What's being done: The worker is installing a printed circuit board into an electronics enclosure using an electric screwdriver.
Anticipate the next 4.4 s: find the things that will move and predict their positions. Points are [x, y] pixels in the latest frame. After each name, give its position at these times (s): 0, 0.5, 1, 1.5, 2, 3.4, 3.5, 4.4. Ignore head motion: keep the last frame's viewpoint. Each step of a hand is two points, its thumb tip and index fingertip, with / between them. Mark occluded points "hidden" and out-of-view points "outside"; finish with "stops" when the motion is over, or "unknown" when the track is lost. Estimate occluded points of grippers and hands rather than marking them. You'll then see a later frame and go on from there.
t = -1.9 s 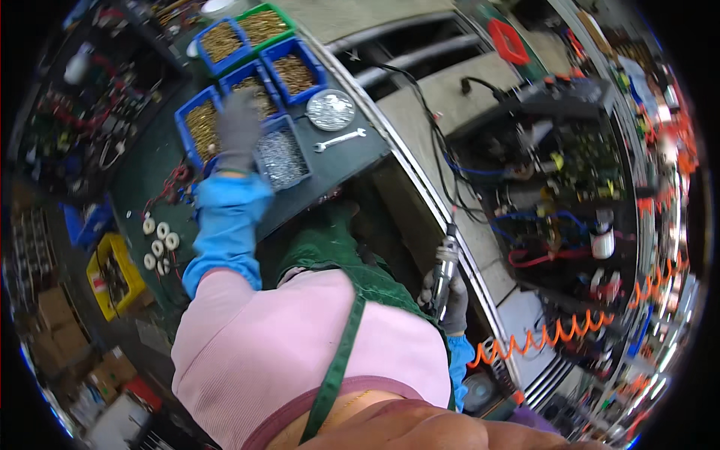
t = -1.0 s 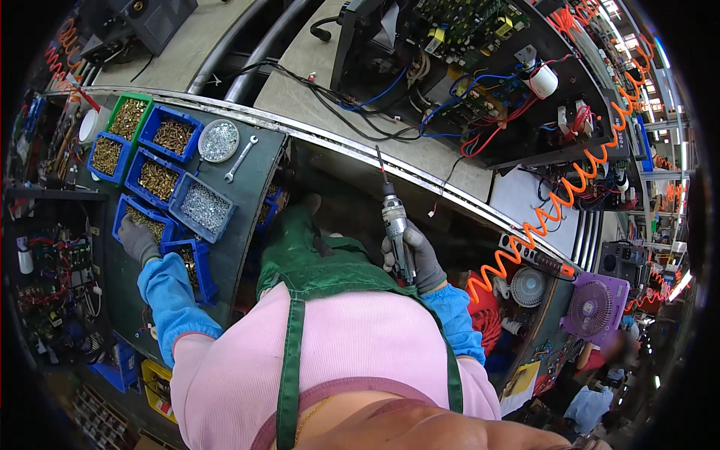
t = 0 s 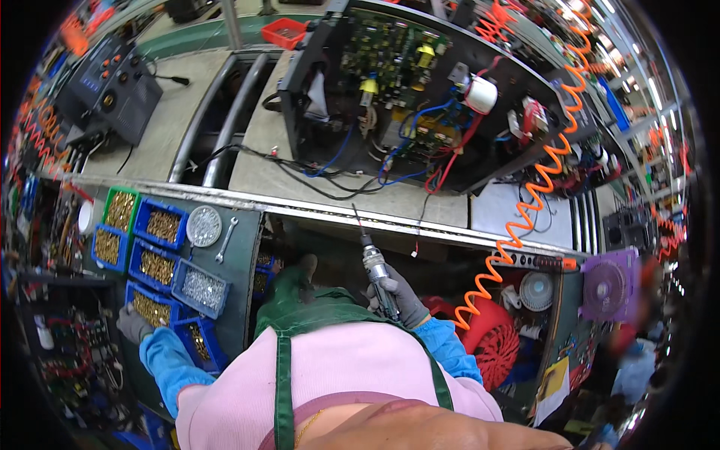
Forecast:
silver powered screwdriver: [379, 277] [376, 270] [367, 265] [369, 263] [369, 265] [345, 176] [345, 173] [336, 168]
left hand: [127, 302]/[124, 306] [127, 248]/[128, 243] [323, 166]/[330, 173] [338, 168]/[344, 176] [344, 174]/[347, 181] [348, 129]/[347, 109] [348, 127]/[348, 107] [354, 123]/[353, 110]
right hand: [383, 282]/[372, 267] [374, 286]/[385, 249] [364, 296]/[375, 243] [363, 291]/[376, 242] [366, 289]/[371, 243] [334, 182]/[357, 151] [335, 180]/[358, 149] [348, 161]/[337, 143]

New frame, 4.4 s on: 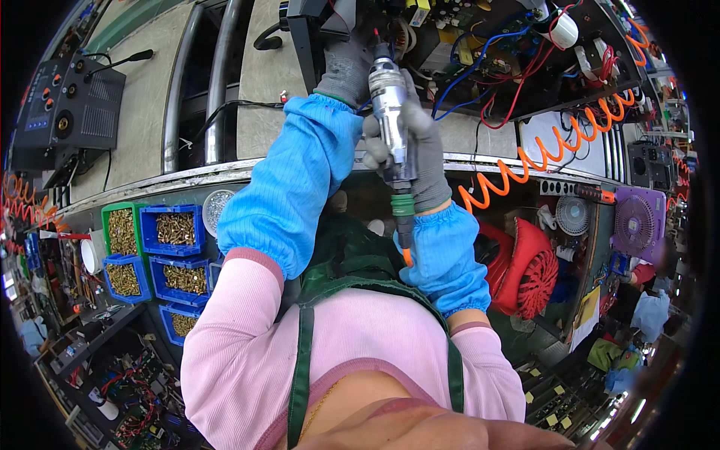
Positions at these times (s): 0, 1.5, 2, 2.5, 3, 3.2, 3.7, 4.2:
silver powered screwdriver: [391, 116] [408, 155] [412, 208] [424, 221] [422, 224] [428, 221] [444, 227] [447, 242]
left hand: [383, 47]/[378, 31] [354, 88]/[360, 81] [188, 273]/[181, 265] [197, 322]/[190, 312] [194, 314]/[190, 311] [186, 310]/[180, 309] [164, 310]/[162, 309] [370, 153]/[375, 150]
right hand: [413, 107]/[382, 79] [418, 155]/[393, 125] [421, 209]/[400, 181] [430, 222]/[412, 194] [423, 230]/[409, 197] [429, 231]/[418, 197] [450, 238]/[438, 202] [451, 271]/[442, 210]

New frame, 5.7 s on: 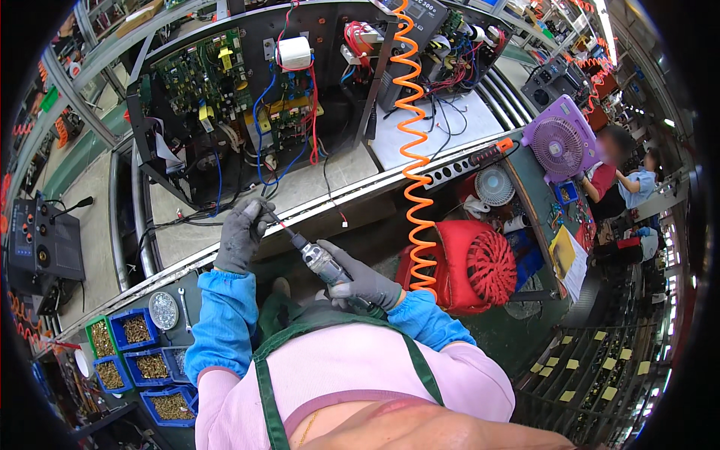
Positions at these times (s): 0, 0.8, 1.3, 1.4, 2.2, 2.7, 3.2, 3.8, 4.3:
silver powered screwdriver: [327, 269] [329, 267] [327, 272] [327, 272] [330, 273] [327, 261] [293, 223] [287, 185] [285, 178]
left hand: [256, 204]/[266, 202] [255, 197]/[262, 187] [250, 201]/[257, 191] [250, 201]/[257, 191] [253, 203]/[262, 201] [255, 185]/[268, 183] [242, 145]/[254, 143] [267, 141]/[272, 132] [258, 117]/[263, 120]
right hand: [335, 295]/[322, 244] [338, 295]/[326, 242] [339, 301]/[321, 246] [339, 301]/[321, 247] [341, 303]/[323, 248] [333, 286]/[320, 235] [295, 244]/[294, 199] [284, 193]/[297, 157] [281, 191]/[291, 152]

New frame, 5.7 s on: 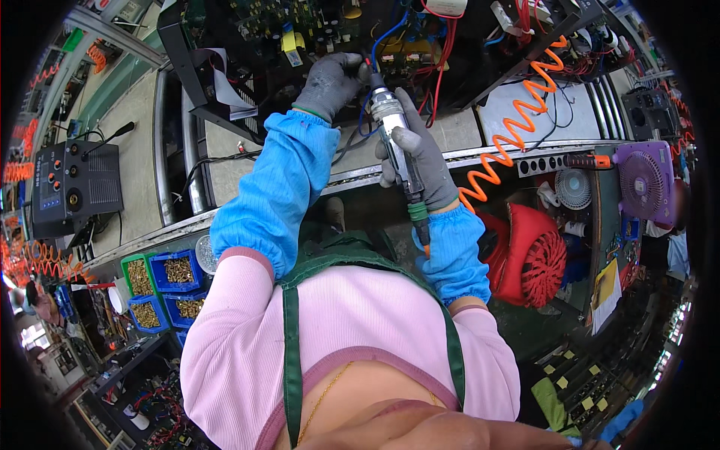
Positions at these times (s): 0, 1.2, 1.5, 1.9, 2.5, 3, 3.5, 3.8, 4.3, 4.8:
silver powered screwdriver: [395, 135] [387, 221] [410, 257] [420, 262] [414, 236] [429, 225] [500, 198] [517, 186] [526, 185] [520, 182]
left hand: [362, 68]/[359, 59] [351, 107]/[365, 107] [377, 164]/[390, 163] [377, 179]/[389, 178] [394, 185]/[401, 188] [335, 125]/[340, 116] [358, 72]/[352, 56] [322, 117]/[323, 107] [319, 149]/[319, 140] [320, 155]/[320, 147]
right hand: [398, 135]/[399, 99] [385, 219]/[387, 163] [399, 253]/[395, 200] [424, 269]/[424, 235] [418, 246]/[422, 229] [443, 247]/[449, 234] [498, 207]/[506, 203] [514, 188]/[522, 191] [522, 189]/[525, 184] [515, 182]/[521, 179]

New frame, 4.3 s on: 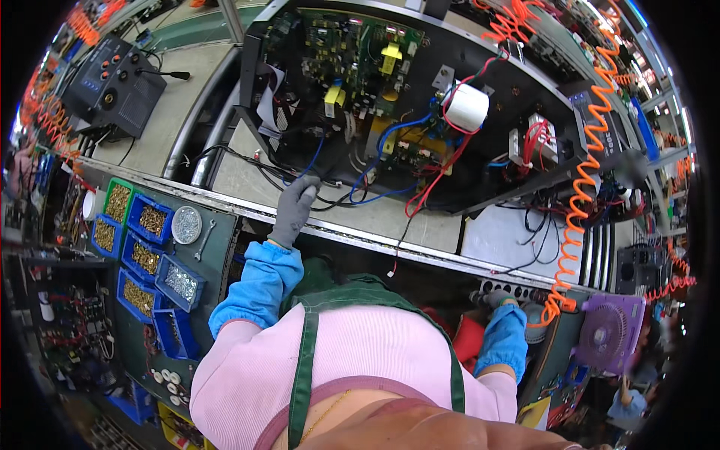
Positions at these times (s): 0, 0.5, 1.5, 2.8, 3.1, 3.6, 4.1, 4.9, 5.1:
black cable bundle: [268, 172] [268, 172] [268, 172] [259, 164] [276, 179] [277, 175] [272, 181] [257, 152] [251, 151]
left hand: [313, 190]/[318, 183] [313, 196]/[316, 189] [244, 180]/[240, 172] [258, 156]/[252, 135] [268, 168]/[262, 155] [273, 167]/[261, 152] [266, 166]/[255, 147] [246, 127]/[243, 96] [245, 129]/[236, 100]
right hand: [481, 303]/[487, 299] [478, 294]/[485, 294] [419, 244]/[427, 239] [420, 243]/[428, 242] [417, 242]/[425, 240] [418, 241]/[423, 240] [418, 241]/[425, 240] [421, 242]/[429, 241] [421, 242]/[431, 243]

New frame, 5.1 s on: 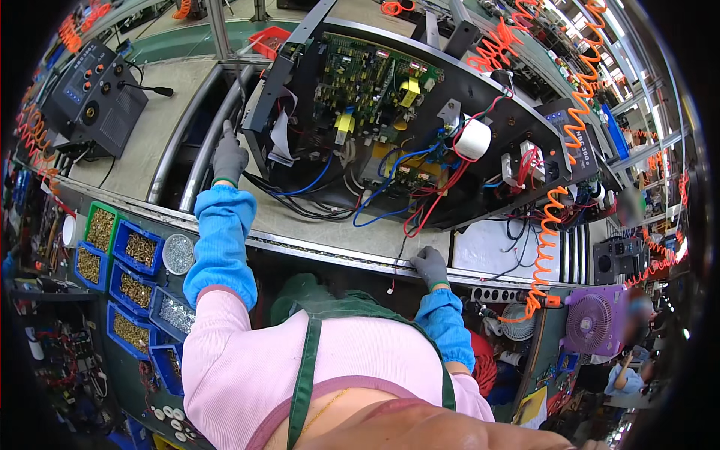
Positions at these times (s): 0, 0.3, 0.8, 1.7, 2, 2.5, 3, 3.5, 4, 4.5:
black cable bundle: [245, 175] [248, 174] [245, 189] [303, 214] [299, 201] [302, 196] [312, 208] [311, 206] [300, 201] [299, 201]
thin wire with white connector: [397, 261] [397, 261] [397, 261] [397, 261] [397, 261] [397, 261] [401, 263] [396, 258] [373, 234] [371, 230]
left hand: [237, 152]/[228, 120] [237, 153]/[225, 127] [236, 168]/[232, 150] [288, 220]/[304, 205] [299, 199]/[308, 189] [315, 199]/[313, 166] [339, 253]/[339, 233] [326, 229]/[328, 215] [317, 223]/[317, 208] [316, 235]/[322, 221]
right hand: [413, 260]/[422, 260] [413, 260]/[421, 260] [413, 259]/[421, 259] [413, 258]/[418, 255] [411, 260]/[414, 255] [404, 271]/[408, 269] [395, 263]/[405, 266] [394, 255]/[393, 258] [380, 230]/[376, 230] [375, 252]/[378, 249]

